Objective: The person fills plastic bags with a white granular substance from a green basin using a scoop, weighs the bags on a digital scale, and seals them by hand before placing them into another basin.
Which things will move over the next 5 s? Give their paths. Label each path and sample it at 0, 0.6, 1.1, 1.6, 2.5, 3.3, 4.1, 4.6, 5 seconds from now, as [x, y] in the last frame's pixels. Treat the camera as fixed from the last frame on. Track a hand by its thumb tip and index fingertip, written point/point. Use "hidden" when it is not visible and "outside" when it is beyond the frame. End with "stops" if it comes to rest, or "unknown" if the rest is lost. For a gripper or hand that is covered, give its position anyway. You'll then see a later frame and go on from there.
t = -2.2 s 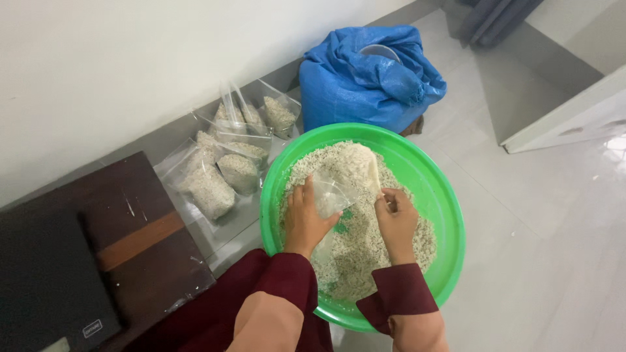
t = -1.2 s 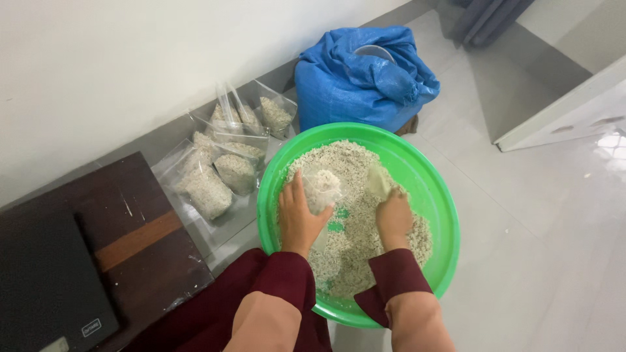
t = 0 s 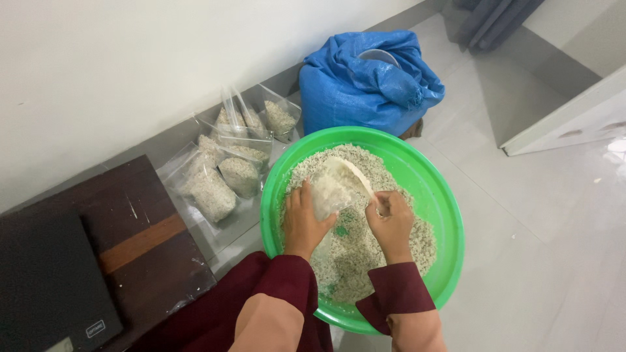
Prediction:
clear zip bag of white grains: [328, 196] [325, 192] [326, 196] [329, 194] [328, 202] [330, 196] [337, 186] [339, 182] [344, 183]
cream plastic scoop: [352, 175] [357, 214] [356, 183] [359, 175] [348, 222] stops
left hand: [336, 217]/[306, 181] [333, 211]/[299, 177] [336, 213]/[305, 180] [336, 216]/[307, 180] [338, 217]/[309, 186] [349, 211]/[306, 180] [330, 199]/[328, 185] [323, 199]/[319, 182] [340, 209]/[322, 182]
right hand: [372, 201]/[375, 195] [369, 223]/[370, 222] [372, 201]/[372, 200] [377, 200]/[378, 193] [339, 235]/[341, 196] [322, 232]/[317, 211] [355, 206]/[344, 183] [377, 179]/[347, 188] [360, 189]/[334, 189]

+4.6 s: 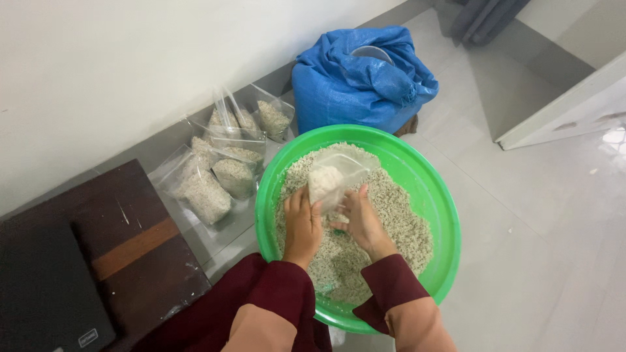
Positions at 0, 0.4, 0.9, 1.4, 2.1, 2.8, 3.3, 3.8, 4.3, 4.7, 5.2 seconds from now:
clear zip bag of white grains: [332, 182] [337, 183] [337, 189] [340, 188] [339, 179] [309, 189] [291, 188] [316, 194] [323, 194] stops
cream plastic scoop: [338, 221] [338, 221] [338, 221] [338, 221] [338, 221] [344, 219] [347, 219] [346, 202] [363, 168] [367, 174] [358, 177]
left hand: [316, 200]/[312, 182] [334, 210]/[315, 183] [317, 203]/[318, 198] [326, 204]/[313, 190] [326, 199]/[315, 190] [340, 210]/[285, 181] [316, 195]/[270, 184] [325, 214]/[291, 180] [324, 219]/[299, 184] [323, 220]/[301, 186] [323, 221]/[304, 188]
right hand: [369, 179]/[341, 188] [353, 189]/[328, 189] [347, 189]/[337, 191] [356, 189]/[346, 190] [324, 206]/[340, 179] [321, 219]/[319, 203] [368, 246]/[372, 239] [357, 213]/[359, 212] [383, 195]/[384, 196] [386, 201]/[385, 200] [378, 206]/[381, 202]

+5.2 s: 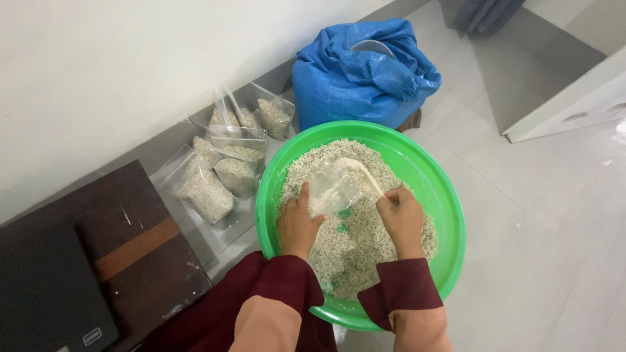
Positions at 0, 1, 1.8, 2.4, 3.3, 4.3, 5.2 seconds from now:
clear zip bag of white grains: [329, 194] [316, 189] [323, 197] [323, 195] [337, 191] [354, 183] [340, 178]
cream plastic scoop: [360, 173] [362, 215] [363, 163] [362, 165] [349, 230] stops
left hand: [326, 217]/[305, 185] [332, 204]/[305, 188] [325, 218]/[302, 187] [325, 215]/[299, 185] [329, 197]/[316, 183] [328, 201]/[322, 192] [331, 209]/[318, 185]
right hand: [380, 202]/[384, 198] [379, 223]/[383, 224] [381, 189]/[382, 187] [380, 195]/[383, 189] [335, 226]/[332, 202] [337, 210]/[348, 183] [335, 208]/[349, 180]

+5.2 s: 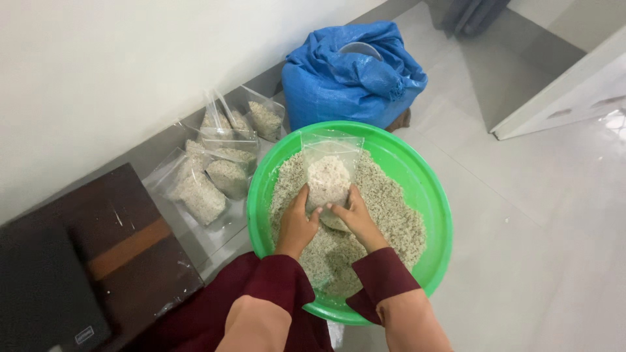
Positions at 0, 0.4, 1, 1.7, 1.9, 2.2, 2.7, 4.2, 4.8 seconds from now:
clear zip bag of white grains: [329, 176] [334, 183] [346, 176] [148, 168] [36, 206] [4, 237] [16, 243] [6, 271] outside
left hand: [320, 207]/[307, 184] [309, 196]/[311, 193] [318, 184]/[317, 173] [102, 215]/[109, 182] outside outside outside outside outside
right hand: [324, 205]/[337, 178] [330, 215]/[344, 184] [332, 206]/[354, 180] [148, 220]/[168, 164] [46, 265]/[66, 195] [15, 289]/[32, 222] [18, 301]/[32, 227] [38, 267]/[54, 209] [21, 289]/[29, 231]

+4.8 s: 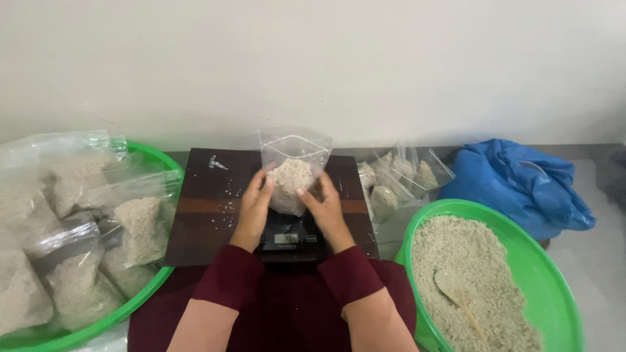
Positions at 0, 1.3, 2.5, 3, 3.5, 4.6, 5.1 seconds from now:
clear zip bag of white grains: [292, 177] [439, 241] [452, 266] [458, 264] [458, 262] [453, 256] [455, 257]
cream plastic scoop: [452, 289] [440, 294] [511, 261] [507, 260] [510, 259] [501, 253] [519, 249]
left hand: [274, 182]/[276, 163] [461, 259]/[416, 216] [449, 290]/[439, 241] [449, 289]/[441, 243] [450, 289]/[442, 240] [452, 280]/[434, 234] [450, 281]/[435, 235]
right hand: [294, 193]/[308, 165] [454, 321]/[456, 326] [521, 295]/[520, 288] [513, 293]/[519, 288] [513, 293]/[519, 293] [498, 289]/[494, 288] [514, 287]/[518, 285]

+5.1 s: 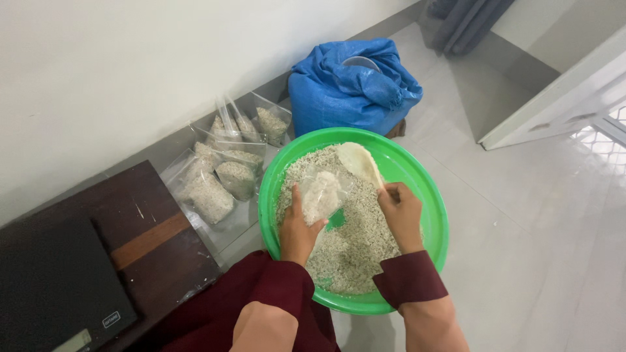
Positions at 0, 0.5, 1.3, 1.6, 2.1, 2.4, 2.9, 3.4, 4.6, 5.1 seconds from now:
clear zip bag of white grains: [322, 196] [329, 199] [346, 190] [348, 188] [352, 191] [348, 190] [347, 184] [346, 179] [39, 240] [43, 244]
cream plastic scoop: [361, 163] [351, 189] [335, 228] stops
left hand: [326, 222]/[293, 187] [338, 213]/[304, 187] [314, 200]/[315, 199] [316, 206]/[316, 199] [321, 212]/[318, 203] [318, 203]/[318, 190] [324, 206]/[322, 192] [321, 202]/[318, 188] [30, 297]/[13, 273] [27, 292]/outside
right hand: [379, 194]/[382, 189] [324, 237]/[323, 215] [338, 221]/[342, 202] [329, 216]/[341, 194] [331, 212]/[350, 188] [331, 211]/[349, 186] [330, 205]/[352, 185] [332, 201]/[352, 185] [39, 297]/[67, 222] [51, 288]/[65, 215]

